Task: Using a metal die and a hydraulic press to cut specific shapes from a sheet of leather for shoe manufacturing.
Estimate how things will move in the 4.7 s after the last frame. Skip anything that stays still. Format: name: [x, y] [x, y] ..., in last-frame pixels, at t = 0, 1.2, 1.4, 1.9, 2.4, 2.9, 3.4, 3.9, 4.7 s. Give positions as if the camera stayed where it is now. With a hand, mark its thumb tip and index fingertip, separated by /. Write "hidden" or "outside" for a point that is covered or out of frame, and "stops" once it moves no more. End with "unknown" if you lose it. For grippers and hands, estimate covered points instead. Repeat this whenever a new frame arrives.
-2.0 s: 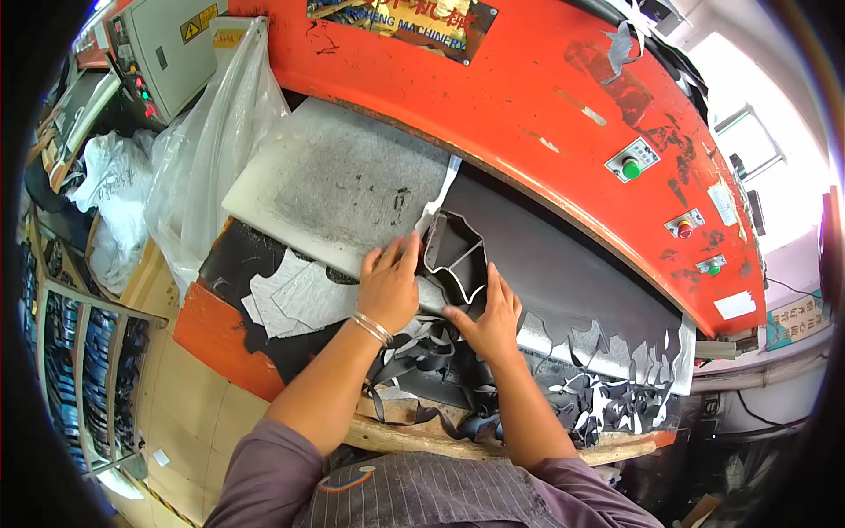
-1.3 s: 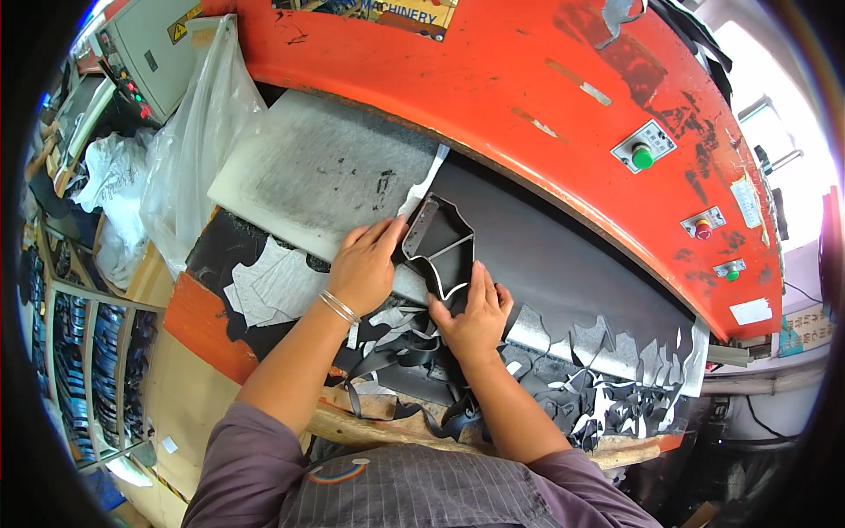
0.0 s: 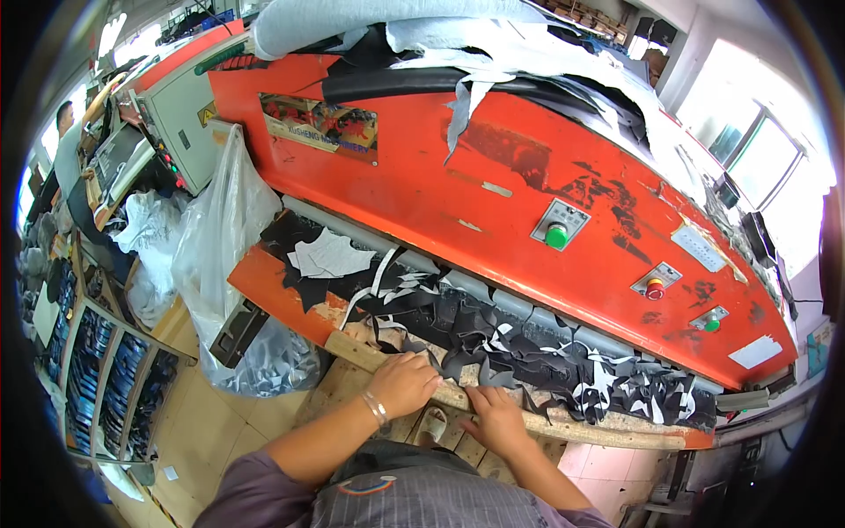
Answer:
metal cutting die: hidden [474, 218] [485, 230] [483, 238] [486, 231] [486, 231] [486, 231] [486, 231] [512, 244]
sliding press table with white cutting board and wooden handle: [462, 337] [467, 280] [467, 280] [467, 280] [490, 289] [527, 313] [492, 331] [508, 322] [496, 296]
black cut leather piece: hidden [427, 264] [402, 301] [365, 267] stops
left hand: [441, 381]/[431, 381] [415, 257]/[411, 252] [384, 301]/[382, 291] [448, 271]/[446, 230] [447, 259]/[438, 222] [596, 213]/[571, 223] [439, 375]/[426, 375] [432, 364]/[423, 364] [439, 286]/[431, 280]
right hand: [459, 422]/[469, 390] [460, 248]/[474, 227] [474, 258]/[492, 233] [476, 281]/[510, 253] [474, 281]/[512, 245] [735, 265]/[747, 280] [544, 329]/[561, 307] [466, 264]/[489, 241] [504, 270]/[514, 249]

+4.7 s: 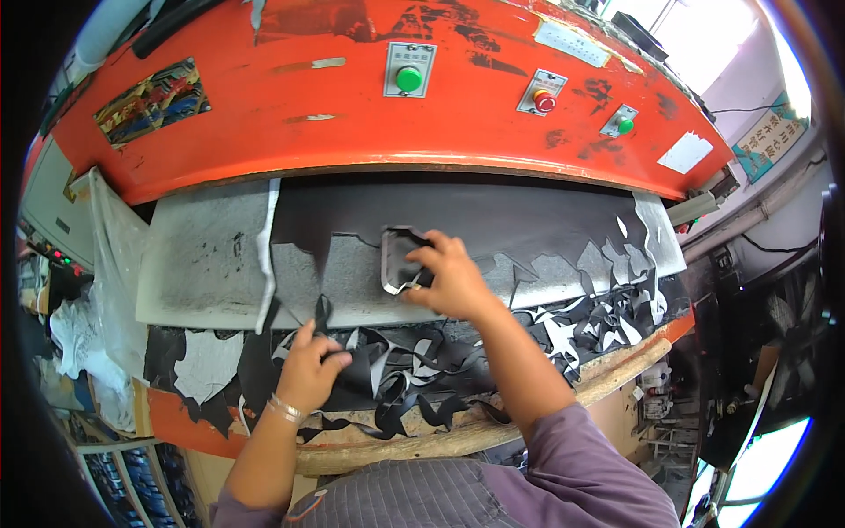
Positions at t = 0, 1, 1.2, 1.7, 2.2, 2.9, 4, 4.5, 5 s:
metal cutting die: [405, 260] [430, 262] [430, 262] hidden hidden [414, 256] [480, 370] stops
sliding press table with white cutting board and wooden handle: [416, 337] [425, 337] [428, 342] [428, 342] [414, 328] [442, 330] stops
cut leather piece with grey backing: [346, 370] [313, 408] [313, 408] [313, 408] [313, 408] hidden hidden hidden hidden
tangle of leather scraps: [561, 337] [561, 337] [561, 337] [561, 337] [561, 337] [561, 337] [561, 334] [580, 349] [586, 331]
left hand: [344, 362]/[333, 354] [399, 312]/[371, 262] [421, 271]/[422, 250] [401, 422]/[386, 426] [407, 450]/[397, 451] [298, 412]/[296, 398] [182, 318]/[163, 301] [314, 279]/[297, 258] [258, 223]/[236, 217]
right hand: [410, 297]/[411, 259] [443, 306]/[473, 247] [651, 207]/[668, 190] [505, 375]/[513, 340] [444, 454]/[438, 443] [415, 299]/[428, 257] [544, 322]/[543, 286] [599, 335]/[594, 330] [627, 233]/[639, 237]

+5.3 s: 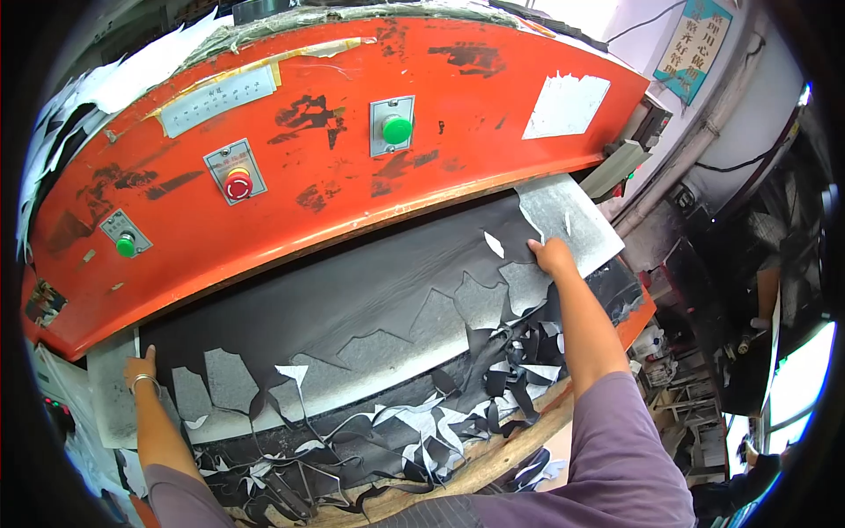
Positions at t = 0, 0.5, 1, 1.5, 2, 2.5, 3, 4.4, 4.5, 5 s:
metal cutting die: [301, 488] [301, 488] [301, 488] [295, 511] [419, 383] [521, 245] [528, 243] stops
large black leather sheet: [346, 290] [347, 310] [335, 315] [349, 314] stops
left hand: [151, 347]/[133, 361] [140, 377]/[139, 394] [152, 387]/[149, 403] [165, 409]/[147, 394] [151, 421]/[140, 405] [329, 349]/[315, 334] [517, 290]/[494, 251] [509, 275]/[492, 238] [503, 266]/[486, 230] [500, 268]/[491, 234]
right hand: [527, 242]/[546, 250] [538, 255]/[549, 264] [495, 362]/[482, 351] [296, 509]/[284, 502] [297, 486]/[294, 478] [546, 260]/[547, 255] [548, 285]/[550, 225] [546, 287]/[555, 243] [540, 290]/[553, 239] [544, 281]/[550, 222]

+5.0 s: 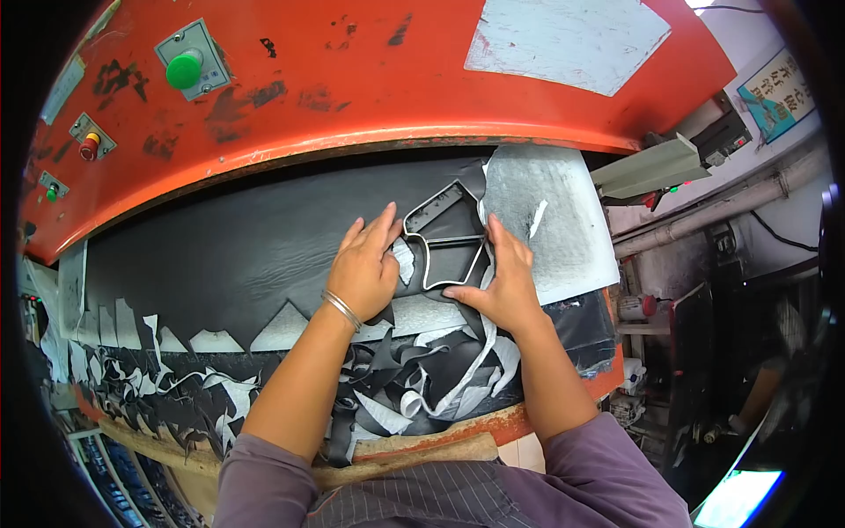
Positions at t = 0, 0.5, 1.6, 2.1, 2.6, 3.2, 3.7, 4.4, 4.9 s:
metal cutting die: [446, 235] [445, 243] [446, 246] hidden hidden [456, 247] [506, 290] [144, 354] [104, 290]
sliding press table with white cutting board and wooden handle: [271, 356] [271, 356] [252, 365] [164, 409] [250, 365] [259, 341] [246, 330] stops
black cut leather piece: hidden hidden hidden hidden hidden hidden [480, 264] [107, 361] hidden
left hand: [385, 255]/[390, 205] [382, 257]/[391, 204] [355, 266]/[359, 222] [39, 247]/[37, 259] [292, 473]/[282, 457] [312, 451]/[287, 422] [489, 270]/[479, 236] [114, 374]/[118, 370] [98, 327]/[86, 307]
right hand: [449, 295]/[495, 217] [445, 302]/[502, 232] [456, 305]/[509, 244] [135, 202]/[163, 141] [355, 480]/[348, 455] [421, 324]/[463, 275] [513, 308]/[498, 277] [142, 380]/[139, 339] [110, 320]/[104, 279]

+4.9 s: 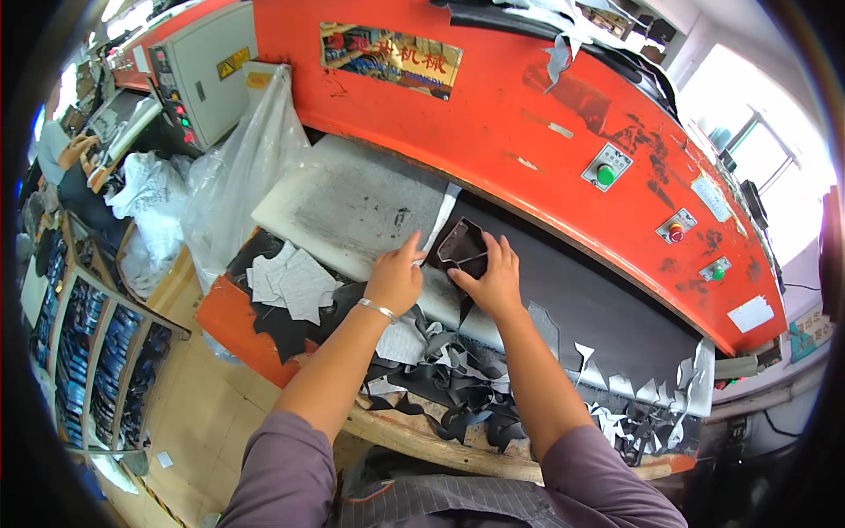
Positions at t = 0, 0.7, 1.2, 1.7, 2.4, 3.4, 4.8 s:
metal cutting die: [462, 247] [468, 251] [467, 248] hidden hidden [483, 284] [518, 249]
sliding press table with white cutting board and wooden handle: [462, 356] [462, 356] [463, 359] [528, 376] [451, 372] [464, 364] [464, 364]
left hand: [414, 270]/[413, 234] [428, 276]/[428, 237] [427, 272]/[426, 234] [627, 278]/[608, 282] [423, 431]/[414, 426] [451, 299]/[451, 272] [469, 283]/[474, 237]
right hand: [456, 282]/[489, 243] [464, 297]/[501, 254] [461, 295]/[504, 250] [745, 327]/[753, 334] [476, 381]/[490, 354] [474, 302]/[477, 281] [508, 296]/[556, 268]

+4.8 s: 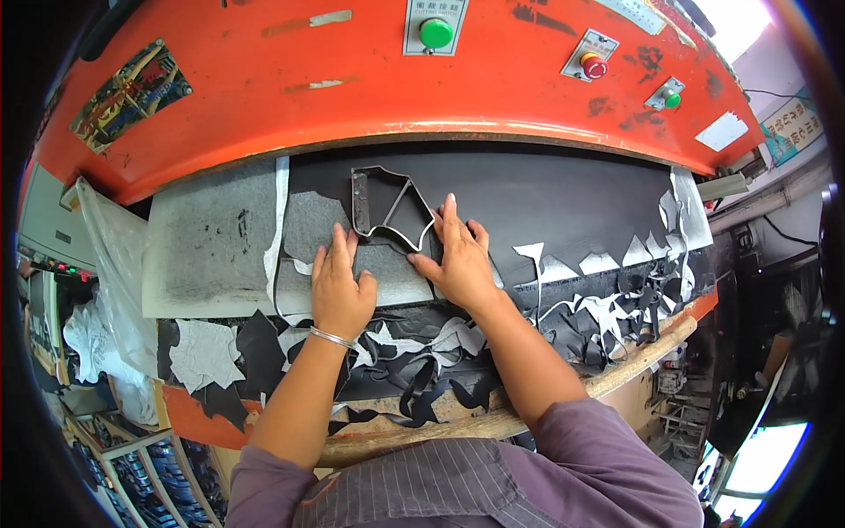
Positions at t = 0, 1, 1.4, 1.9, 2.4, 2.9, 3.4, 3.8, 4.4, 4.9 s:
metal cutting die: [391, 209] hidden hidden [398, 225] [412, 273] [461, 199] [463, 207] [467, 214] hidden hidden
sliding press table with white cutting board and wooden handle: [422, 317] [422, 317] [444, 319] [460, 317] [460, 317] [460, 317] [460, 317] [481, 311] [534, 381] [507, 351]
cut leather piece with grey backing: hidden hidden hidden hidden [372, 270] [451, 346] stops
left hand: [362, 276]/[334, 225] [510, 290]/[475, 311] [434, 443]/[425, 444] [404, 407]/[400, 394] [392, 279]/[376, 250] [417, 314]/[385, 258] [433, 268]/[406, 218] [418, 262]/[386, 218] [497, 322]/[467, 340] [462, 430]/[456, 429]
right hand: [415, 261]/[455, 198] [720, 222]/[728, 205] [474, 451]/[460, 436] [411, 315]/[417, 260] [425, 316]/[413, 267] [465, 239]/[483, 182] [481, 251]/[501, 197] [507, 337]/[517, 278] [683, 224]/[702, 205] [483, 433]/[476, 416]

